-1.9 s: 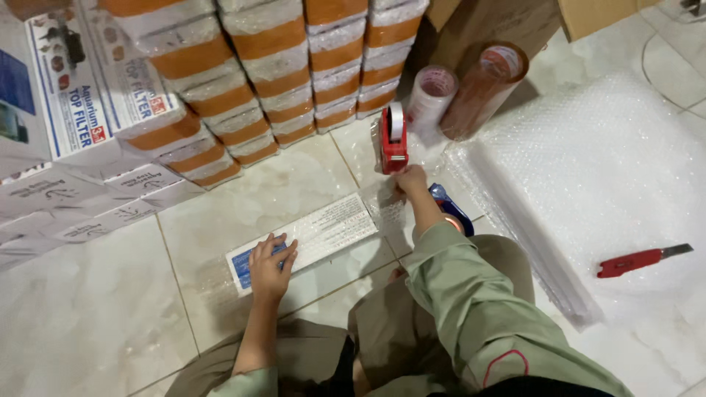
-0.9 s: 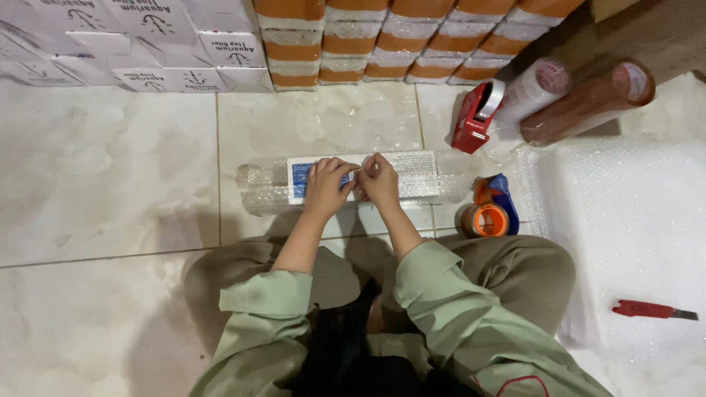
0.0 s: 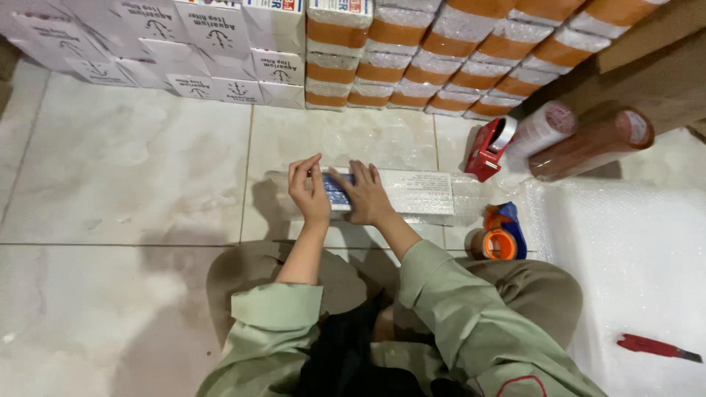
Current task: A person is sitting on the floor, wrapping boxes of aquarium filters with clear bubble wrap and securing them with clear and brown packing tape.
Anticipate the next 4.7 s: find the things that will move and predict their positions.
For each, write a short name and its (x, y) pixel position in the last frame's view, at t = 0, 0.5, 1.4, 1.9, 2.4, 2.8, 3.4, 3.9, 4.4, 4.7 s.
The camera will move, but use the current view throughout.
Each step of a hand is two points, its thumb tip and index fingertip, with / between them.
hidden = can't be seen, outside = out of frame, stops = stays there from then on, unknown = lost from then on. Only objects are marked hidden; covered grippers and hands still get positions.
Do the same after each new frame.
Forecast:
bubble-wrapped aquarium filter box: (381, 193) (378, 203) (461, 200) (465, 207) (473, 206) (470, 205) (474, 206) (487, 215) (485, 214) (480, 211)
left hand: (315, 170)/(322, 160) (354, 252)/(314, 190) (464, 216)/(464, 185) (473, 219)/(475, 173) (472, 209)/(497, 193) (473, 209)/(496, 208) (476, 221)/(481, 212) (489, 231)/(505, 230) (488, 231)/(503, 229) (484, 225)/(497, 226)
right hand: (343, 226)/(332, 177) (401, 245)/(444, 162) (481, 197)/(488, 174) (482, 196)/(483, 173) (479, 197)/(474, 188) (488, 200)/(472, 182) (510, 160)/(495, 155) (503, 153)/(503, 165) (479, 175)/(483, 183) (504, 163)/(499, 167)

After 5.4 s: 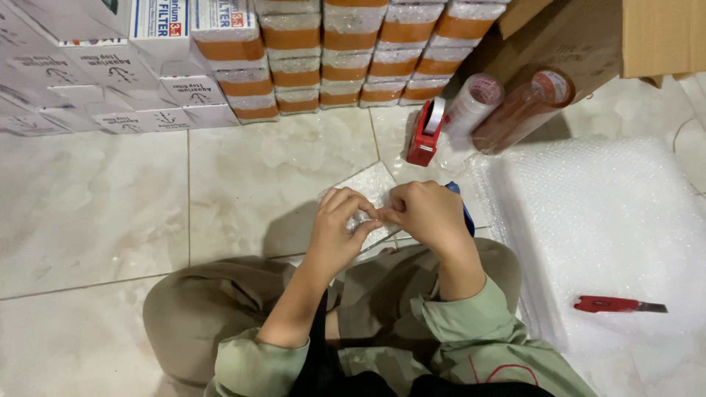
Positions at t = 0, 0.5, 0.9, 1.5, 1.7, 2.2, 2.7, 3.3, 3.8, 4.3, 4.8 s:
bubble-wrapped aquarium filter box: (362, 207) (366, 225) (352, 248) (339, 199) (333, 203) (332, 207) (330, 202) (330, 208) (336, 217) stops
left hand: (385, 227)/(377, 223) (309, 229)/(307, 210) (316, 249)/(307, 232) (359, 255)/(307, 212) (350, 250)/(330, 224) (352, 252)/(332, 227) (347, 245)/(334, 212) (330, 223)/(319, 207) (333, 232)/(323, 184) (336, 237)/(321, 195) (332, 231)/(342, 209)
right hand: (388, 217)/(408, 223) (377, 256)/(382, 168) (419, 241)/(383, 188) (368, 228)/(378, 185) (360, 230)/(367, 185) (367, 248)/(372, 240) (351, 223)/(369, 190) (351, 203)/(382, 173) (356, 207)/(360, 178) (353, 211)/(357, 175) (359, 218)/(347, 206)

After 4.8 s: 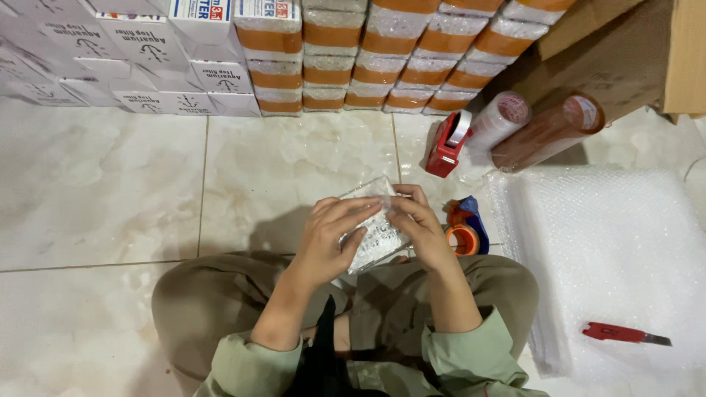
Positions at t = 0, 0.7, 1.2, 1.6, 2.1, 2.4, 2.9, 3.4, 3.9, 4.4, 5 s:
bubble-wrapped aquarium filter box: (370, 226) (370, 223) (381, 232) (387, 237) (385, 235) (377, 229) (374, 234) (358, 215) (366, 222) (372, 227) (313, 190)
blue and orange tape gun: (466, 227) (466, 227) (466, 227) (466, 227) (466, 227) (466, 227) (466, 227) (464, 229) (464, 198) (431, 236) (376, 211)
left hand: (368, 235)/(384, 213) (381, 249)/(388, 236) (384, 248)/(398, 244) (384, 253)/(403, 255) (383, 248)/(400, 252) (386, 253)/(403, 254) (378, 254)/(389, 267) (356, 212)/(355, 193) (366, 219)/(371, 194) (373, 220)/(386, 206) (342, 233)/(345, 174)
right hand: (390, 224)/(379, 210) (396, 221)/(389, 215) (474, 148)/(480, 138) (455, 153)/(453, 159) (419, 169)/(418, 171) (405, 236)/(400, 243) (389, 238)/(425, 252) (467, 249)/(487, 248) (469, 220)/(480, 183) (452, 270)/(417, 218) (382, 246)/(380, 190)

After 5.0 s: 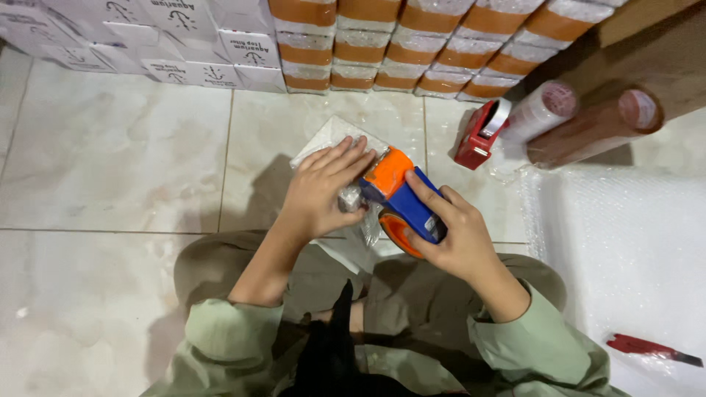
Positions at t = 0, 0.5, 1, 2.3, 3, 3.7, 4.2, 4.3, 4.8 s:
bubble-wrapped aquarium filter box: (340, 176) (324, 166) (306, 159) (353, 210) (275, 164) (338, 222) (343, 211) (342, 207) (339, 196)
blue and orange tape gun: (404, 203) (406, 247) (377, 223) (448, 273) (339, 212) (437, 268) (415, 263) (407, 254) (459, 209)
left hand: (367, 223)/(375, 162) (299, 155)/(298, 101) (302, 151)/(301, 128) (321, 213)/(349, 179) (222, 144)/(244, 129) (377, 269)/(415, 216) (308, 223)/(343, 172) (308, 224)/(346, 168) (313, 212)/(315, 151)
right hand: (408, 240)/(411, 182) (413, 274)/(402, 238) (384, 253)/(376, 219) (452, 310)/(441, 252) (351, 246)/(340, 211) (456, 305)/(431, 241) (435, 308)/(410, 257) (429, 297)/(400, 247) (463, 232)/(452, 192)

